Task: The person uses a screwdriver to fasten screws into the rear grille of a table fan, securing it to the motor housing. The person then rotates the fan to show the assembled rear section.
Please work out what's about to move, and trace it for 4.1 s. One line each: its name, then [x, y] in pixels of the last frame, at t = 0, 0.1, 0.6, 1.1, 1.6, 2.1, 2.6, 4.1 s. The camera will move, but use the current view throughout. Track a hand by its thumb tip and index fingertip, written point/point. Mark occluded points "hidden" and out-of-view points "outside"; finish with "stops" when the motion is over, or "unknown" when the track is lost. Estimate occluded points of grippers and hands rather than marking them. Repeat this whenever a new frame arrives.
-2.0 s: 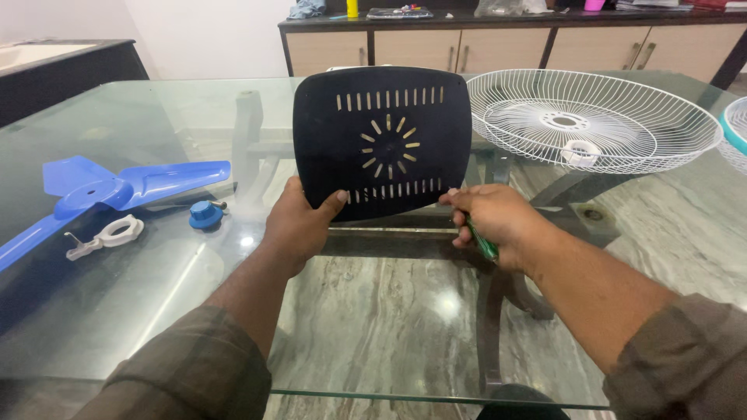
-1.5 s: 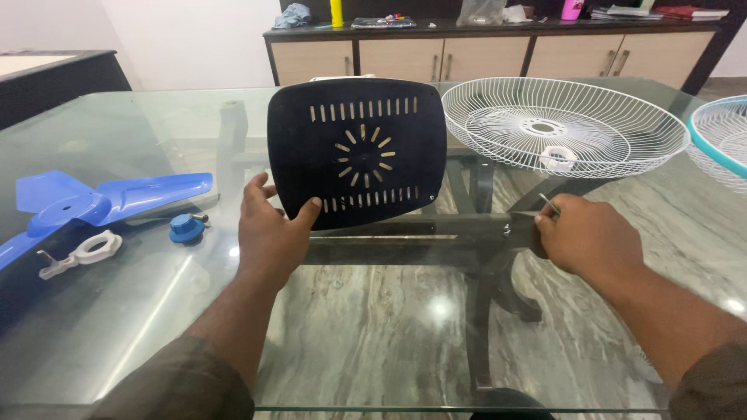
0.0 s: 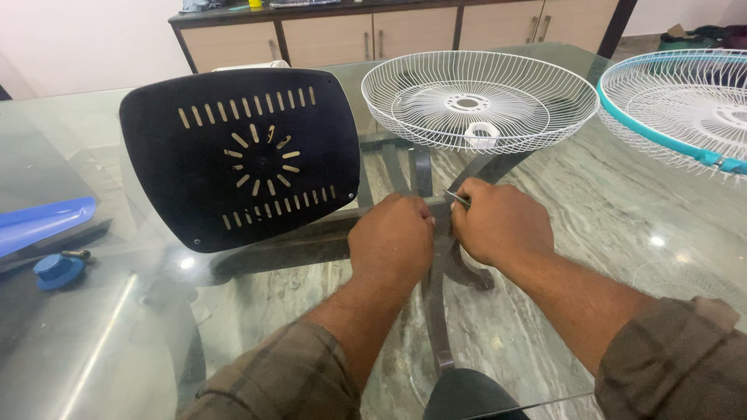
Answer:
green-handled screwdriver: [465, 202] [465, 203] [481, 191] [374, 228] [317, 246] stops
left hand: [431, 220]/[424, 223] [432, 223]/[420, 224] [340, 235]/[320, 234] [271, 239]/[270, 249] [287, 247]/[287, 252] [291, 246]/[290, 255] [286, 242]/[290, 252] [106, 277]/[62, 272]
right hand: [455, 208]/[464, 203] [457, 209]/[465, 204] [466, 201]/[477, 194] [360, 253]/[368, 240] [279, 270]/[296, 249] [291, 260]/[293, 252] [291, 253]/[299, 250] [305, 257]/[308, 249]

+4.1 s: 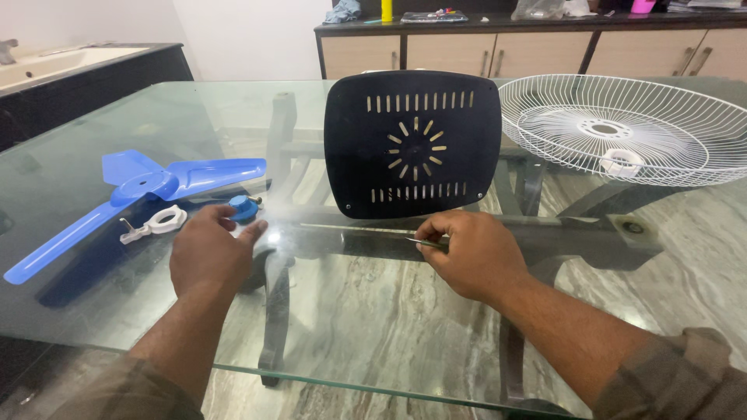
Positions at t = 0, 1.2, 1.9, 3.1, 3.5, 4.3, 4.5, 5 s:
table fan body with black vented base: [414, 147] [414, 147] [419, 148] [353, 146] [386, 138] [421, 133] [423, 129] [422, 147]
green-handled screwdriver: [437, 245] [515, 215] [517, 207] [520, 211] [520, 209] [514, 208] [513, 207] [507, 211]
left hand: [259, 227]/[229, 216] [238, 216]/[218, 216] [366, 206]/[319, 171] [303, 171]/[276, 164] [341, 155]/[284, 122] [377, 205]/[315, 125] [358, 165]/[287, 120] [377, 194]/[353, 189]
right hand: [421, 248]/[423, 241] [500, 216]/[500, 202] [510, 210]/[504, 197] [508, 207]/[509, 199] [508, 205]/[509, 193] [503, 204]/[503, 195] [503, 205]/[502, 195] [497, 207]/[489, 200]

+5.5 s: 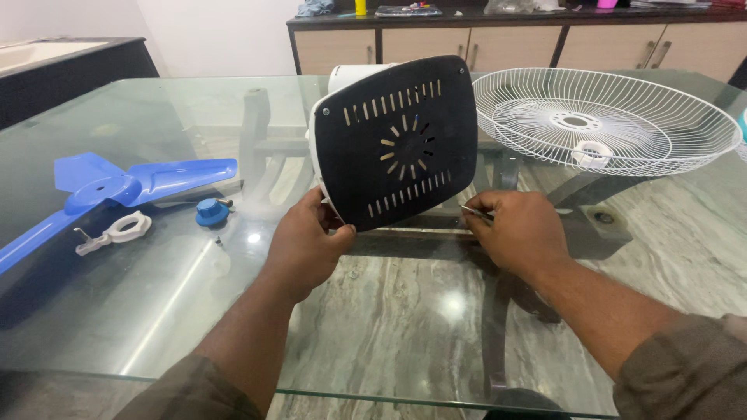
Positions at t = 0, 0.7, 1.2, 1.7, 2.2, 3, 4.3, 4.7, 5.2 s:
green-handled screwdriver: [483, 216] [391, 232] [388, 235] [393, 230] [393, 229] [391, 232] [398, 215] [395, 241] [393, 241]
left hand: [351, 229]/[345, 197] [358, 233]/[338, 190] [358, 233]/[336, 198] [357, 233]/[337, 198] [360, 233]/[341, 199] [360, 233]/[341, 201] [350, 220]/[334, 196] stops
right hand: [465, 217]/[468, 209] [365, 233]/[369, 226] [368, 238]/[372, 235] [371, 231]/[375, 223] [372, 232]/[369, 229] [376, 239]/[379, 237] [407, 234]/[408, 209] [392, 245]/[390, 233] [396, 240]/[388, 235]

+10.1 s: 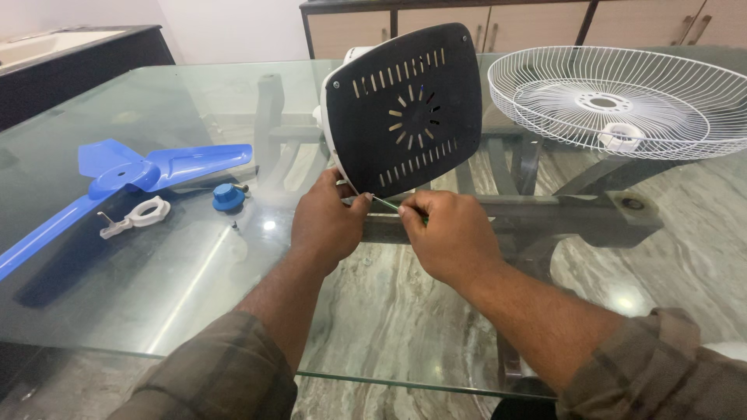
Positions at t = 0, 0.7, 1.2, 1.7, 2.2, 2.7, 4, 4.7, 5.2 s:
right hand: [405, 213]/[405, 217] [408, 207]/[410, 197] [408, 209]/[405, 203] [408, 213]/[411, 203] [406, 205]/[409, 209] [405, 208]/[406, 209] [407, 215]/[409, 203] [409, 216]/[414, 203] [409, 204]/[409, 206]

